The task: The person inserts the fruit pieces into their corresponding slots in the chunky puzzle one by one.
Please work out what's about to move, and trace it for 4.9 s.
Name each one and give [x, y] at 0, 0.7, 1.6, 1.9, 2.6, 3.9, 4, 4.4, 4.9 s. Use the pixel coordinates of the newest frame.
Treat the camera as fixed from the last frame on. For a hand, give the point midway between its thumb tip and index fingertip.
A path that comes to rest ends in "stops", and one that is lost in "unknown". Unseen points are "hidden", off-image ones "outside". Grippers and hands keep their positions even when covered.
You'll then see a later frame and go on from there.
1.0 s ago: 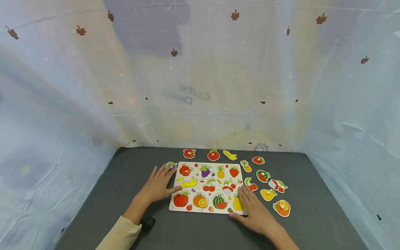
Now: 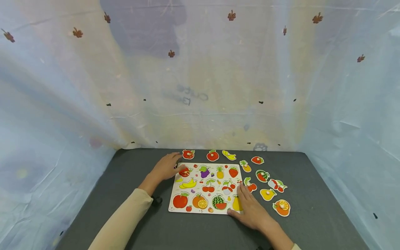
red pomegranate puzzle piece: [188, 154] [188, 154] [188, 154] [189, 154] [189, 155] [187, 161] [187, 162] [185, 167] [185, 170]
left hand: [180, 162] [186, 157] [185, 155] [185, 156] [185, 156] [182, 162] [182, 163] [181, 168] [181, 171]

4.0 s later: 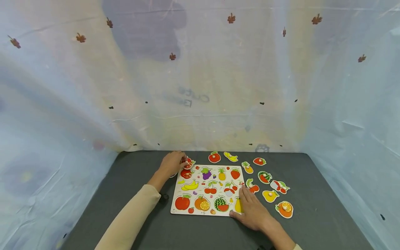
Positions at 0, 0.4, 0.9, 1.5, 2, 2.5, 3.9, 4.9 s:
red pomegranate puzzle piece: [189, 163] [187, 168] [187, 172] stops
left hand: [184, 164] [183, 170] [183, 173] [183, 174] [183, 175] [184, 174] [170, 171] [169, 171]

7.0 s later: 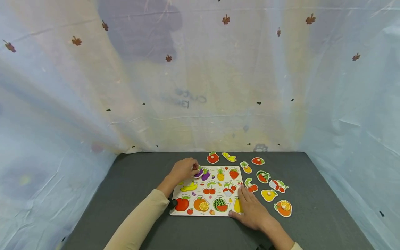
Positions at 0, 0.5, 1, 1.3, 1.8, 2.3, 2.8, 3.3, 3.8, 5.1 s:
left hand: [195, 172] [199, 173] [201, 174] [202, 174] [202, 174] [203, 175] [202, 175] [198, 174] [189, 174] [178, 197]

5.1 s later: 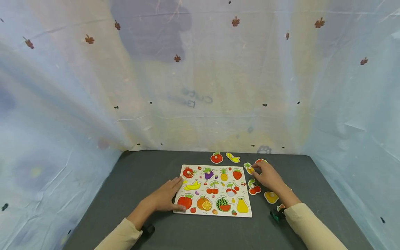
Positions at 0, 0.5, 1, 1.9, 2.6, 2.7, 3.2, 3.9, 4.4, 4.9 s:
yellow pineapple puzzle piece: [249, 169] [249, 169] [249, 169] [250, 168] [244, 170] [240, 170] [232, 172] [225, 175] stops
right hand: [250, 172] [247, 169] [247, 170] [248, 169] [241, 171] [238, 172] [229, 174] [224, 176] [222, 176] [220, 176]

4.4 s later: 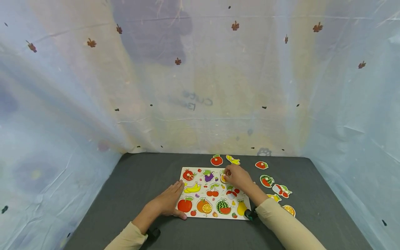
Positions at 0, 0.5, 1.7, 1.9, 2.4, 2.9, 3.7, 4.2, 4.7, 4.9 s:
red strawberry puzzle piece: [262, 165] [262, 165] [262, 165] [262, 165] [262, 165] [262, 165] [261, 165] [261, 165] [256, 165] [253, 165]
right hand: [222, 178] [221, 178] [230, 172] [234, 171] [246, 166] [256, 164] [262, 166] [262, 166] [256, 166] [253, 166]

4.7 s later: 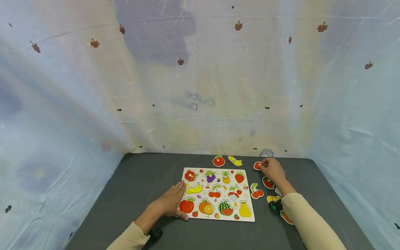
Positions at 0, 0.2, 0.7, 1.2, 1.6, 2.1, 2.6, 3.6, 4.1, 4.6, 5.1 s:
red strawberry puzzle piece: [259, 166] [256, 166] [249, 169] [244, 173] [242, 175] [239, 176] stops
right hand: [259, 167] [255, 167] [248, 170] [242, 174] [240, 176] [238, 178] [238, 178] [237, 179] [234, 173] [234, 164] [234, 162]

